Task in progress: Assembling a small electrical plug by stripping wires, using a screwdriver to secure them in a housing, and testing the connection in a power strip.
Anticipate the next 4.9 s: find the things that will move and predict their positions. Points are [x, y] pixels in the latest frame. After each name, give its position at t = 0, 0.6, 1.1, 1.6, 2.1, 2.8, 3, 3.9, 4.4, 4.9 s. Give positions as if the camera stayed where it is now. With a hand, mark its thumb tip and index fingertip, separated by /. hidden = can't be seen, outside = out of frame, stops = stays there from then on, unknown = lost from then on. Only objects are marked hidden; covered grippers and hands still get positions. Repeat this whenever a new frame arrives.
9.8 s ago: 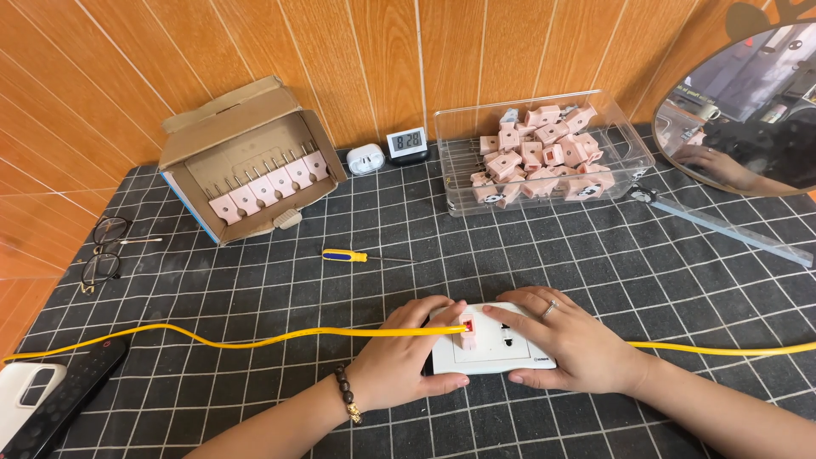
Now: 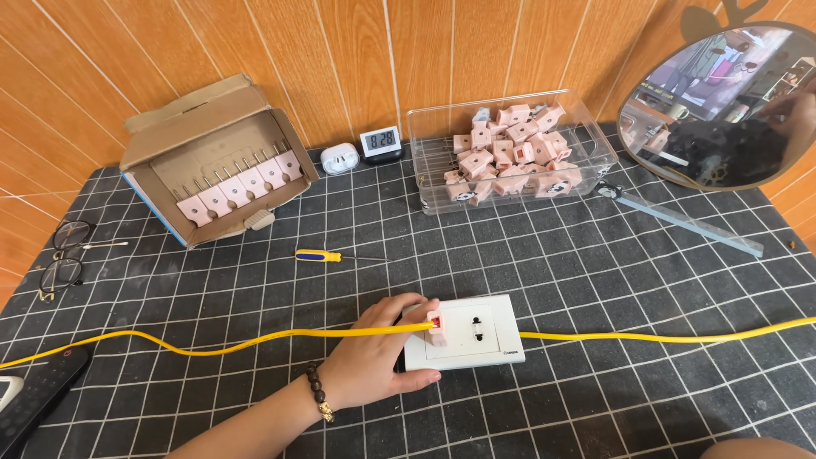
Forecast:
pink plug with yellow cable: [436, 328] [436, 328] [434, 322] [431, 316] [479, 304] [486, 316] stops

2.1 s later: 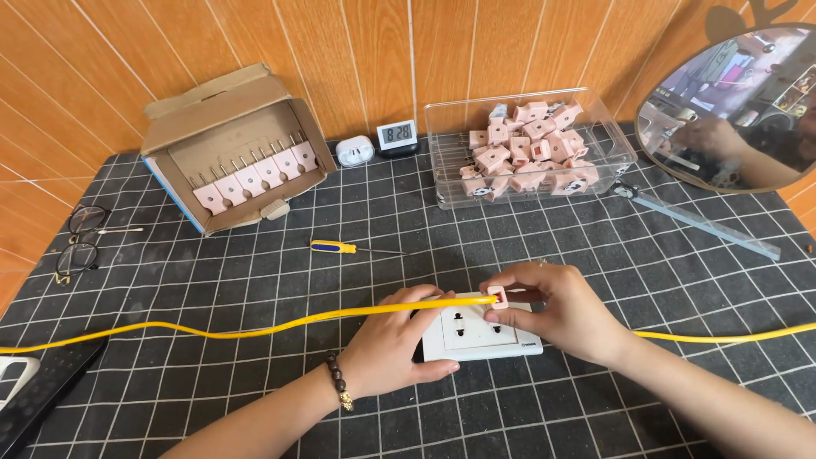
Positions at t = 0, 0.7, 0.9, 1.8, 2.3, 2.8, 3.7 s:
right hand: [487, 321]/[481, 293] [495, 334]/[493, 303] [503, 367]/[490, 298] [504, 358]/[488, 284] [502, 358]/[486, 288] [502, 357]/[483, 294] [504, 359]/[494, 275]

